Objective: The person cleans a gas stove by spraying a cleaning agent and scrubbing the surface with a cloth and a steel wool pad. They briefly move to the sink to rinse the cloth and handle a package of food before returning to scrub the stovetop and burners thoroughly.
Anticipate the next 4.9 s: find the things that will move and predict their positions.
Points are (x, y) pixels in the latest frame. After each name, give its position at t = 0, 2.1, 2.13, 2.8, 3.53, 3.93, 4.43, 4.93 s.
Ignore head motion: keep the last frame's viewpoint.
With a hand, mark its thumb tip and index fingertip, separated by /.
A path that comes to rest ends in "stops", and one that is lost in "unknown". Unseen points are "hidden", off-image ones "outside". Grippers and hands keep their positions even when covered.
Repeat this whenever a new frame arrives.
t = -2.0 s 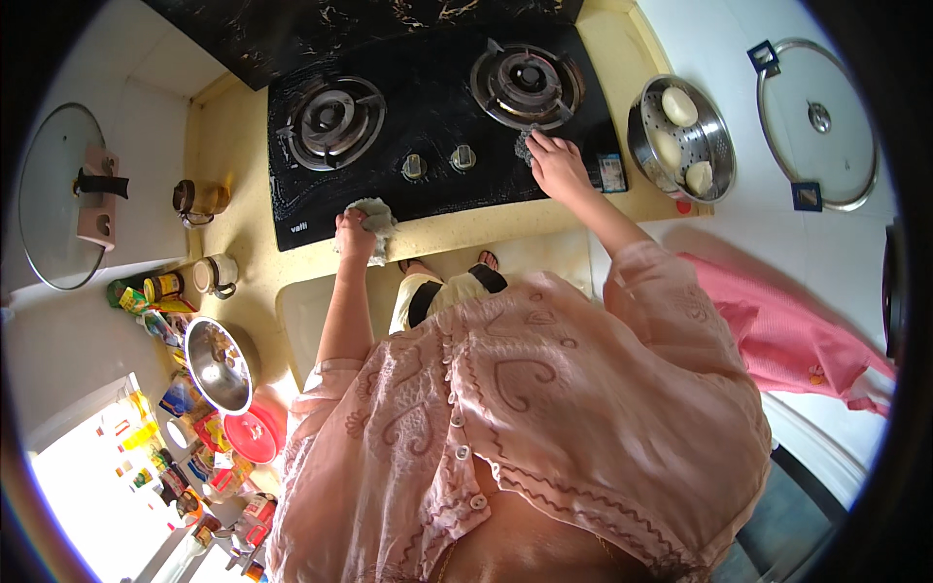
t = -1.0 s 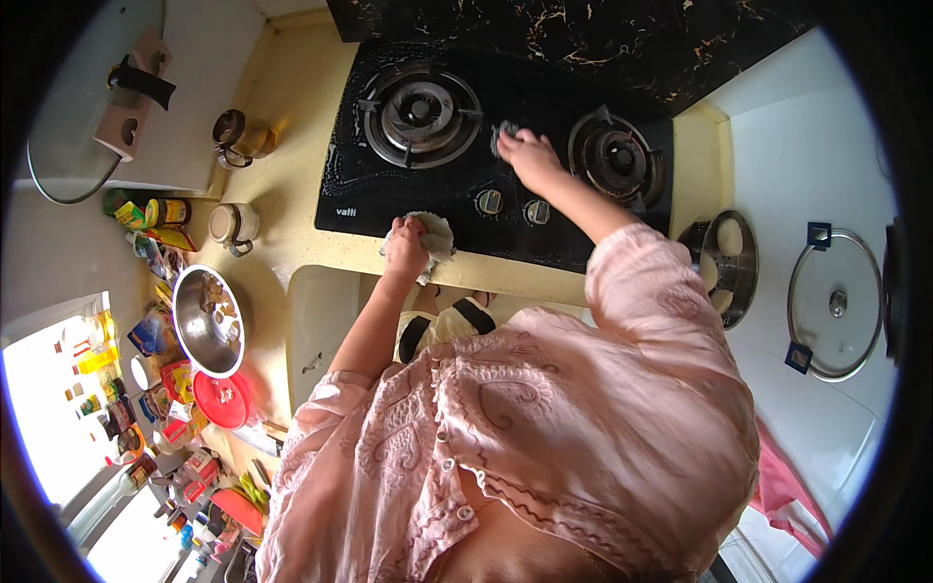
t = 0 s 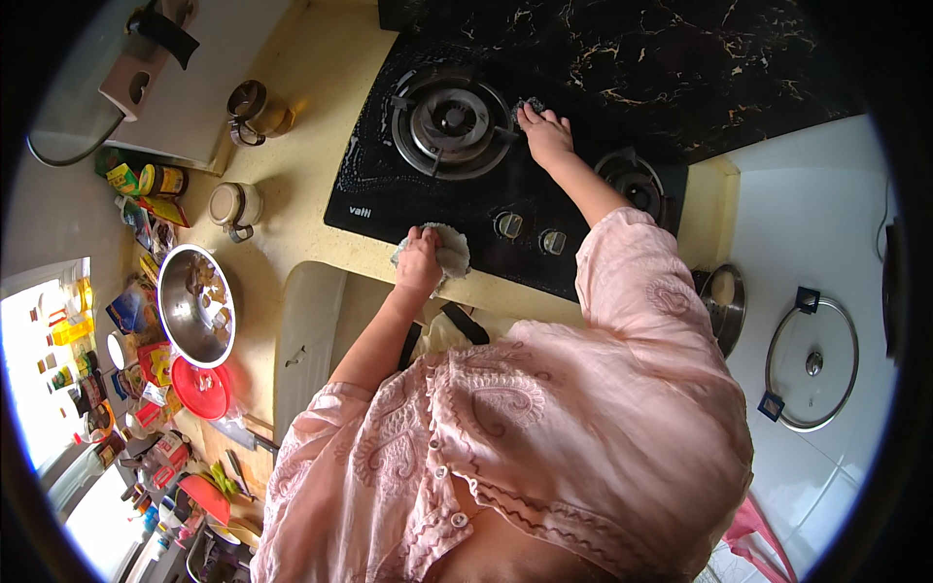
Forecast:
steel wool pad: (529, 112) (468, 196) (467, 193) (370, 185) (369, 138) (377, 119) (390, 79) (392, 150)
pale green cloth: (443, 254) (421, 258) stops
left hand: (430, 255)/(435, 244) (464, 218)/(470, 200) (461, 212)/(468, 197) (364, 211)/(374, 188) (373, 163)/(375, 141) (374, 145)/(383, 121) (383, 101)/(397, 83) (382, 177)/(397, 156)
right hand: (531, 133)/(521, 115) (521, 265)/(523, 265) (522, 269)/(524, 269) (512, 267)/(510, 239) (513, 267)/(516, 242) (512, 274)/(516, 244) (512, 274)/(517, 248) (511, 263)/(517, 240)

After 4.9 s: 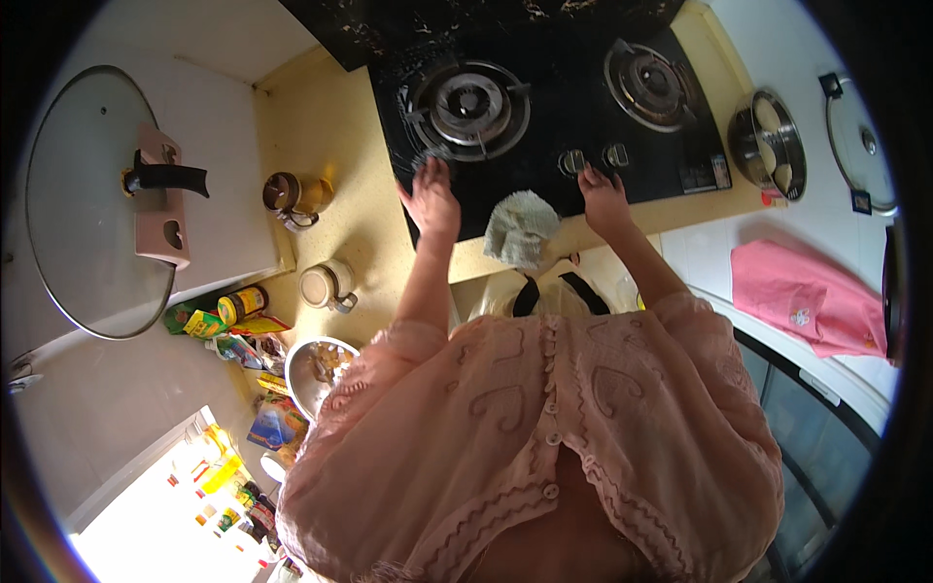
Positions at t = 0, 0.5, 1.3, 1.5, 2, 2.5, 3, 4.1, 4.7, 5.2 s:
steel wool pad: (433, 160) (449, 173) (512, 182) (511, 183) (550, 183) (538, 184) (551, 185) (581, 180) (576, 165) (574, 152)
pale green cloth: (520, 229) (520, 229) (632, 211) (637, 207) (658, 183) (659, 176) (660, 178) (686, 176) stops
left hand: (439, 187)/(441, 163) (455, 197)/(459, 174) (518, 208)/(519, 183) (519, 210)/(519, 184) (548, 211)/(559, 186) (535, 209)/(545, 188) (548, 212)/(559, 189) (582, 208)/(586, 181) (586, 188)/(576, 165) (588, 183)/(577, 155)
right hand: (591, 198)/(584, 175) (582, 196)/(577, 185) (632, 200)/(617, 196) (629, 200)/(620, 188) (650, 170)/(645, 162) (654, 163)/(647, 150) (654, 171)/(644, 150) (670, 166)/(661, 159) stops

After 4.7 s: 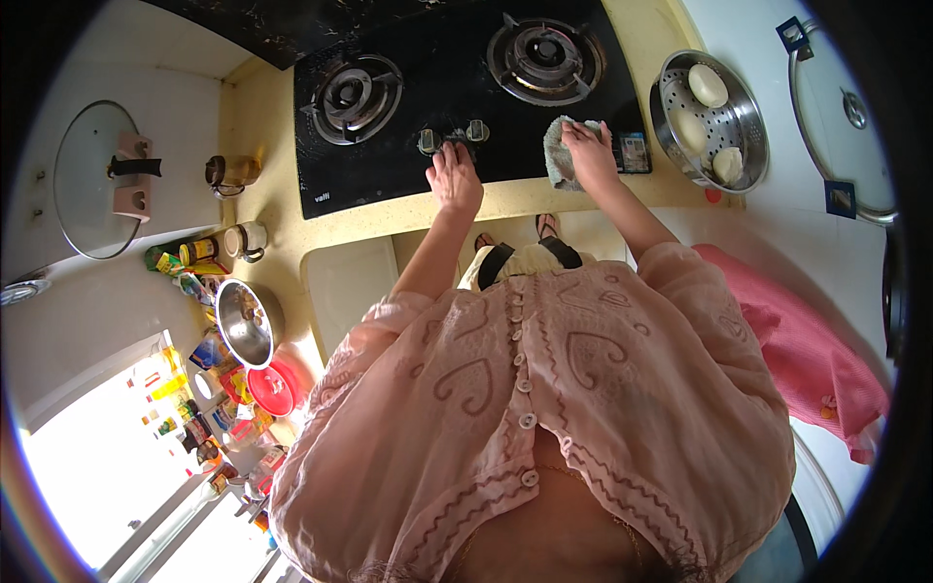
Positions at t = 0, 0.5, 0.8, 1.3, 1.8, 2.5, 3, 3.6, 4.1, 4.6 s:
steel wool pad: (456, 144) (454, 132) (455, 146) (478, 163) (492, 151) (487, 155) (479, 161) (476, 163) (529, 125) (484, 104)
left hand: (467, 167)/(458, 144) (470, 161)/(459, 134) (467, 170)/(460, 145) (484, 190)/(485, 163) (497, 177)/(495, 149) (493, 183)/(490, 156) (483, 187)/(481, 157) (481, 190)/(485, 164) (523, 138)/(519, 114) (443, 179)/(444, 166)
right hand: (573, 145)/(567, 133) (573, 147)/(566, 131) (572, 146)/(566, 131) (572, 146)/(565, 132) (570, 147)/(564, 133) (572, 148)/(566, 138) (571, 148)/(565, 135) (572, 149)/(565, 135) (566, 151)/(555, 132) (502, 127)/(483, 112)

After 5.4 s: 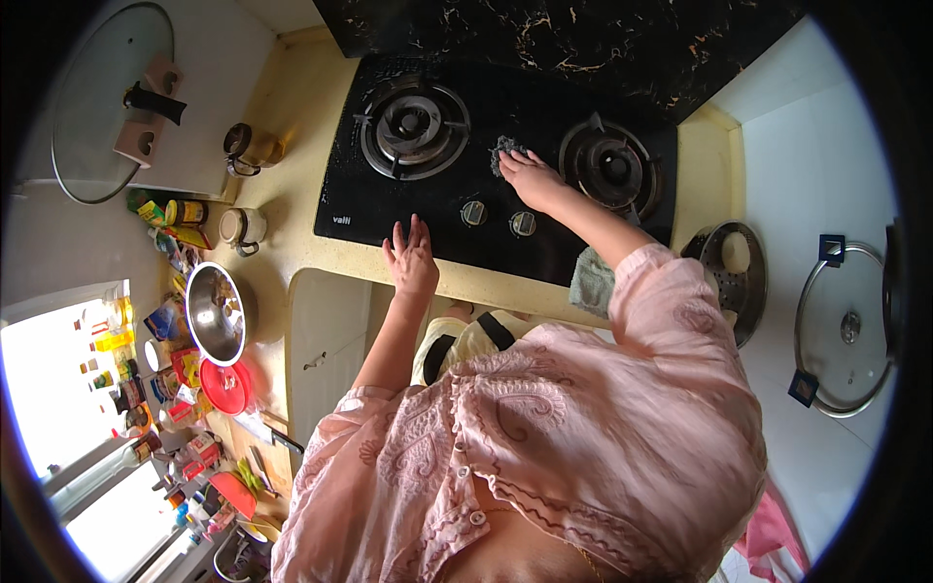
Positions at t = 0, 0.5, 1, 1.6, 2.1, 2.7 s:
steel wool pad: (506, 154) (504, 146) (515, 127) (517, 136) (489, 146) (504, 134)
right hand: (514, 179)/(501, 164) (510, 168)/(499, 154) (521, 153)/(509, 137) (520, 160)/(509, 148) (497, 167)/(484, 155) (515, 156)/(499, 143)

